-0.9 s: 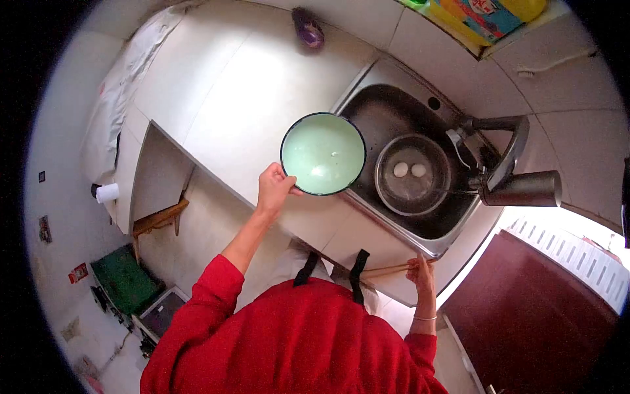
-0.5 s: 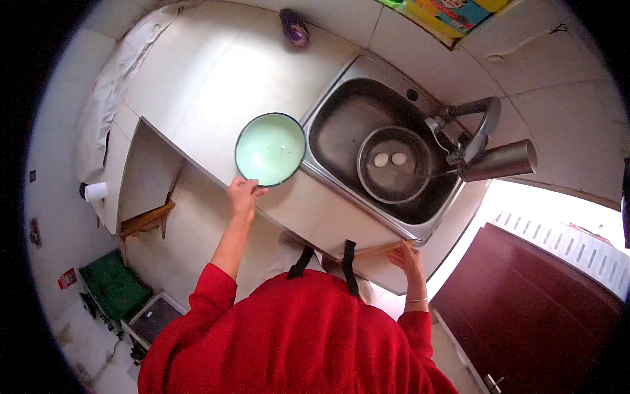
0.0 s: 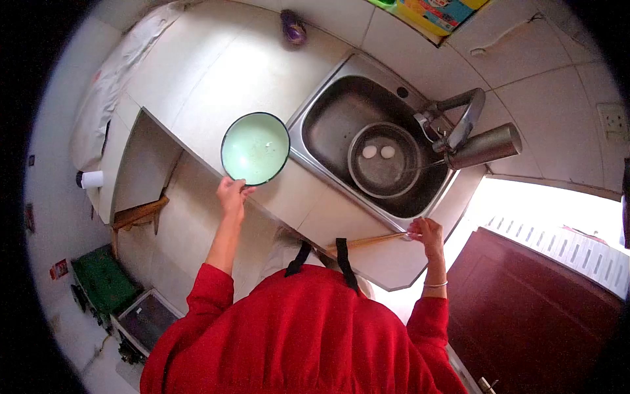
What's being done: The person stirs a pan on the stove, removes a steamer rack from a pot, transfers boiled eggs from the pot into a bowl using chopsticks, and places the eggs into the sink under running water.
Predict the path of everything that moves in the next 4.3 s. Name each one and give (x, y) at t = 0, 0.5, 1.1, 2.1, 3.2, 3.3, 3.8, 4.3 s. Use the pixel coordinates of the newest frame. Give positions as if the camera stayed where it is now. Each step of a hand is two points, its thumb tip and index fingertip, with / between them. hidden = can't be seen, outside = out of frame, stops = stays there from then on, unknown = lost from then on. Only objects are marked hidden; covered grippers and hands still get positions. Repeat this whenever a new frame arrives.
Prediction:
light green enamel bowl: (255, 149) (251, 148) (311, 140) (251, 132) (255, 138) stops
left hand: (243, 180)/(237, 183) (237, 183)/(232, 184) (279, 165)/(273, 166) (236, 160)/(229, 162) (309, 261)/(310, 259) (324, 275)/(325, 274) (322, 268)/(323, 268) (361, 244)/(360, 244)
right hand: (422, 218)/(415, 221) (427, 199)/(422, 199) (327, 143)/(325, 138) (421, 197)/(423, 200) (452, 157)/(450, 153) (449, 156)/(448, 152) (434, 140)/(436, 129) (454, 144)/(453, 136)

